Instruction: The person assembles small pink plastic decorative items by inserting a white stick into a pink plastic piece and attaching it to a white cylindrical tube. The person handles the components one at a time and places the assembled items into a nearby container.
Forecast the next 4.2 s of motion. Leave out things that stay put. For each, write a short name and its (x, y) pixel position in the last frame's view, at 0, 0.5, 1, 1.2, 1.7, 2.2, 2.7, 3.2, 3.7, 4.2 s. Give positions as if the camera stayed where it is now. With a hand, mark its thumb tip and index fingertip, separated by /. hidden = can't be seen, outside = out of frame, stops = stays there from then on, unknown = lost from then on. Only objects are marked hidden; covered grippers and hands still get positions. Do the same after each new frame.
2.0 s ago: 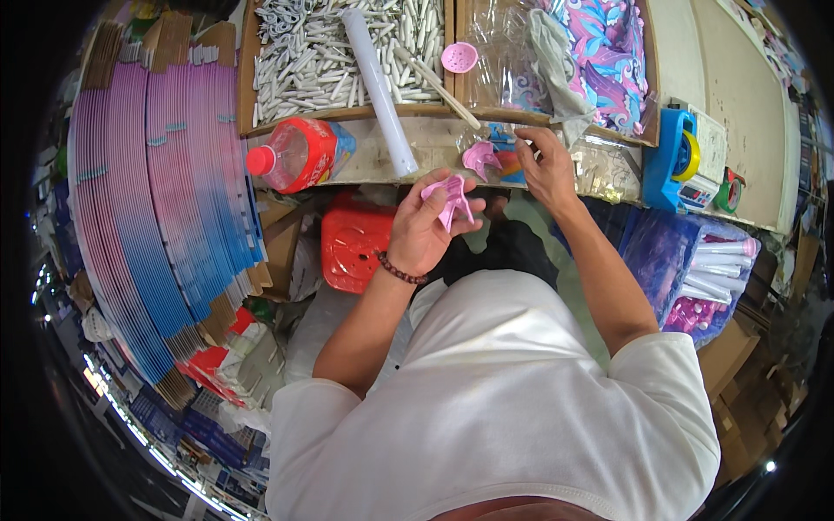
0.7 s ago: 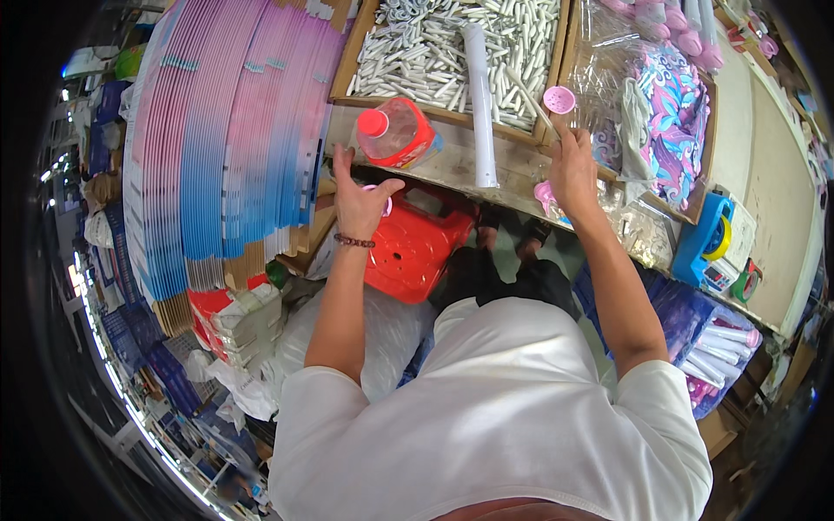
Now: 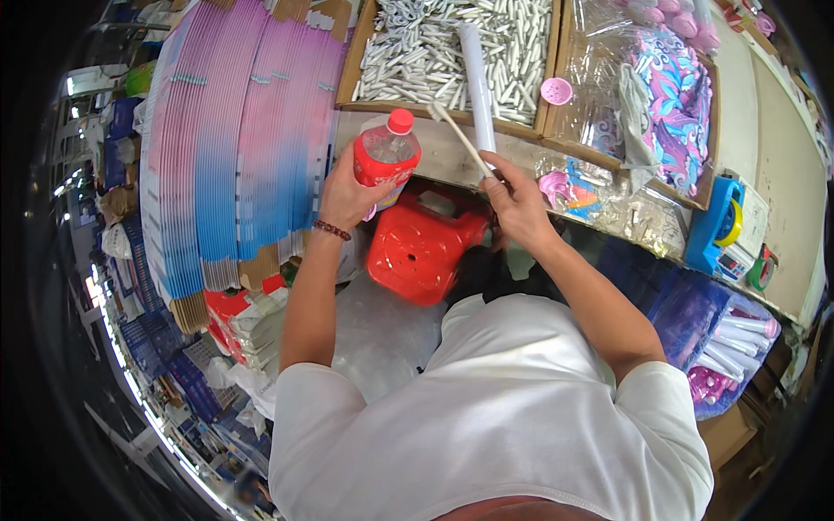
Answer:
pink crown-shaped plastic piece: (370, 212) hidden hidden hidden hidden hidden (377, 194) (392, 217) (568, 288) (614, 300)
white toothbrush: (464, 141) (427, 166) (422, 170) (419, 171) (416, 177) (426, 164) (448, 143) (475, 182) (625, 293) (656, 345)
plastic bottle with red cap and label: (386, 159) (362, 194) (355, 193) (351, 193) (346, 196) (357, 183) (378, 139) (387, 134) stops
left hand: (392, 183)/(366, 141) (365, 217)/(347, 173) (350, 217)/(335, 173) (344, 219)/(329, 174) (334, 221)/(314, 177) (346, 212)/(327, 160) (393, 164)/(356, 129) (373, 192)/(381, 185) (570, 270)/(579, 263) (622, 296)/(624, 284)
right hand: (488, 181)/(482, 157) (457, 199)/(447, 179) (451, 204)/(441, 186) (446, 204)/(436, 187) (440, 208)/(430, 193) (450, 197)/(437, 183) (483, 172)/(465, 158) (507, 213)/(491, 198) (625, 317)/(619, 296) (640, 361)/(650, 346)

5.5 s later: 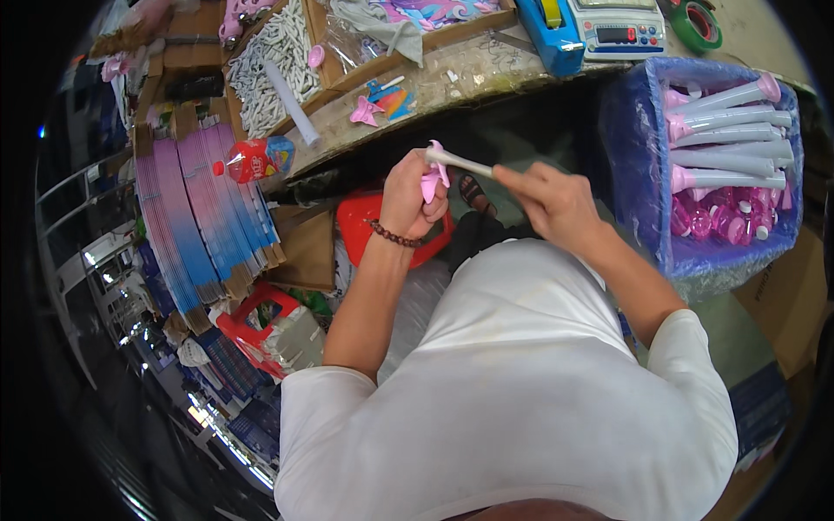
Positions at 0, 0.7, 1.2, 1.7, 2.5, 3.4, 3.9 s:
pink crown-shaped plastic piece: (433, 176) (435, 177) (424, 184) (421, 184) (402, 178) (394, 183) (393, 184)
white toothbrush: (467, 164) (457, 156) (447, 161) (438, 173) (437, 165) (420, 174) (418, 176)
left hand: (428, 161)/(436, 168) (421, 165)/(429, 161) (408, 166)/(413, 164) (405, 167)/(408, 163) (387, 169)/(389, 165) (374, 167)/(377, 162) (373, 167)/(377, 161)
right hand: (520, 205)/(499, 184) (511, 183)/(490, 162) (499, 191)/(480, 170) (489, 200)/(468, 181) (489, 195)/(468, 174) (478, 202)/(455, 180) (480, 207)/(453, 187)

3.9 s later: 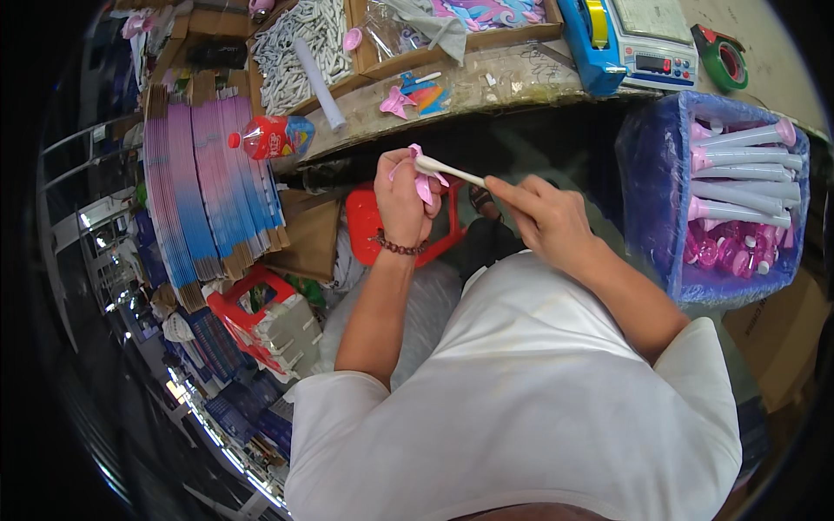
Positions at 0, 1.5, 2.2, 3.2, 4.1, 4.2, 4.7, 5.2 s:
pink crown-shaped plastic piece: (425, 177) (420, 182) (408, 171) (431, 165) (416, 166) (417, 168) (419, 161) (421, 162)
white toothbrush: (456, 172) (440, 164) (454, 185) (451, 166) (467, 159) (458, 186) (468, 154) (471, 148)
left hand: (406, 157)/(411, 151) (403, 160)/(406, 155) (392, 154)/(396, 149) (427, 170)/(442, 169) (417, 164)/(431, 179) (415, 166)/(430, 178) (420, 160)/(440, 159) (419, 162)/(435, 174)
right hand: (513, 212)/(492, 188) (506, 202)/(479, 177) (507, 217)/(488, 194) (501, 198)/(485, 174) (520, 203)/(497, 175) (518, 211)/(496, 185) (520, 201)/(498, 175) (523, 186)/(504, 158)

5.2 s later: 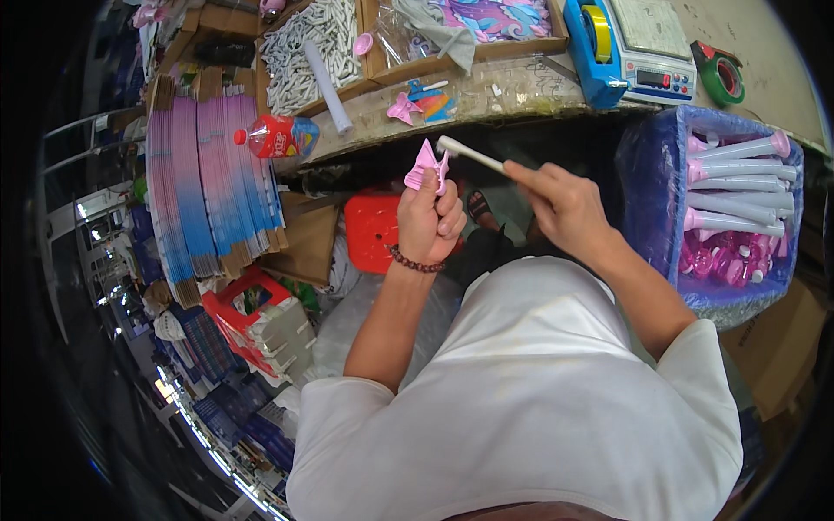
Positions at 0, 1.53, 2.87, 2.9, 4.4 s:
white toothbrush: (477, 156) (473, 185) (471, 195) (473, 196) (480, 140)
right hand: (526, 195)/(509, 167) (518, 214)/(507, 189) (518, 224)/(503, 201) (517, 226)/(503, 203) (521, 176)/(508, 153)

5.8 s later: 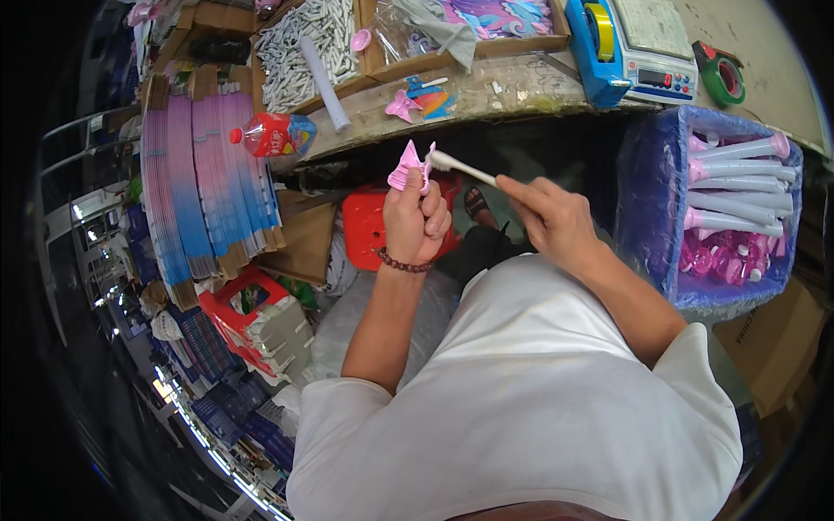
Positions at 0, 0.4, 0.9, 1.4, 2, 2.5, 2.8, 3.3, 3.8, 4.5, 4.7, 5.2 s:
pink crown-shaped plastic piece: (412, 168) (413, 169) (420, 169) (424, 166) (418, 158) (416, 161) (419, 165) (424, 167) (441, 168) stops
white toothbrush: (469, 171) (466, 180) (472, 162) (477, 150) (469, 177) (466, 149) (460, 169) (468, 158) (454, 169) (459, 165) (478, 144) (489, 131)
left hand: (410, 166)/(426, 180) (411, 168)/(429, 178) (419, 167)/(435, 184) (423, 163)/(436, 181) (420, 157)/(432, 169) (418, 157)/(431, 175) (421, 162)/(431, 180) (424, 163)/(436, 178) (440, 166)/(447, 186) (444, 163)/(450, 178) (443, 160)/(449, 178) (443, 163)/(447, 171)
right hand: (516, 205)/(500, 181) (514, 215)/(498, 192) (520, 196)/(506, 174) (519, 190)/(507, 167) (515, 209)/(500, 188) (513, 187)/(499, 162) (508, 205)/(489, 178) (513, 194)/(499, 169) (505, 201)/(489, 178) (506, 192)/(490, 172) (520, 172)/(505, 154) (521, 164)/(516, 143)

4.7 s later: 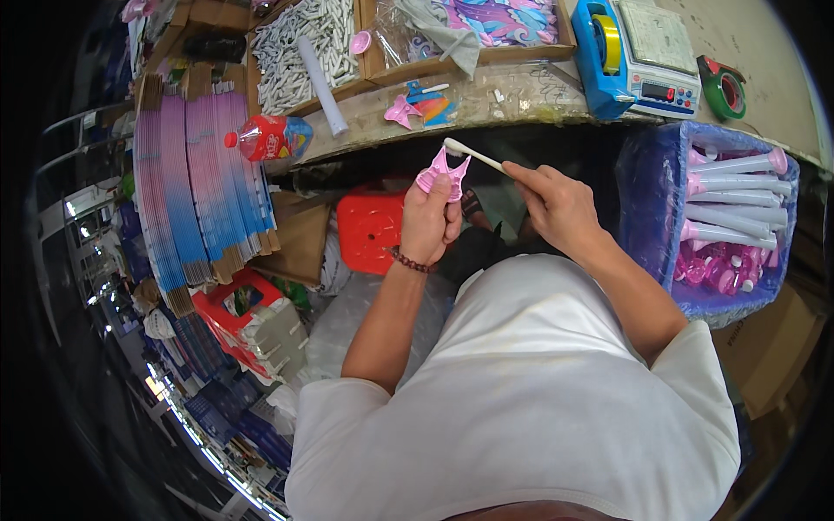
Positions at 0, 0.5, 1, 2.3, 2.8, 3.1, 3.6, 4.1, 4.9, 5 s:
pink crown-shaped plastic piece: (443, 175) (445, 175) (409, 167) (433, 192) (421, 287) (408, 285) (368, 226) (375, 162) (354, 116) (352, 116)
white toothbrush: (481, 156) (492, 143) (496, 153) (485, 175) (521, 174) (496, 158) (477, 96) (500, 79) (427, 50) (427, 50)
grey wiping cloth: (446, 35) (446, 35) (446, 35) (446, 35) (446, 35) (446, 35) (446, 35) (446, 35) (401, 57) (373, 101)
left hand: (444, 171)/(451, 190) (445, 175)/(448, 182) (409, 168)/(415, 169) (436, 193)/(443, 206) (420, 286)/(416, 276) (404, 283)/(401, 283) (364, 225)/(368, 224) (371, 163)/(373, 158) (345, 120)/(354, 121) (357, 113)/(359, 108)
right hand: (522, 186)/(508, 167) (523, 178)/(519, 155) (526, 186)/(520, 165) (527, 203)/(515, 183) (548, 197)/(542, 180) (529, 179)/(521, 160) (516, 118)/(515, 109) (526, 90)/(522, 75) (387, 94)/(392, 87) (361, 119)/(367, 102)

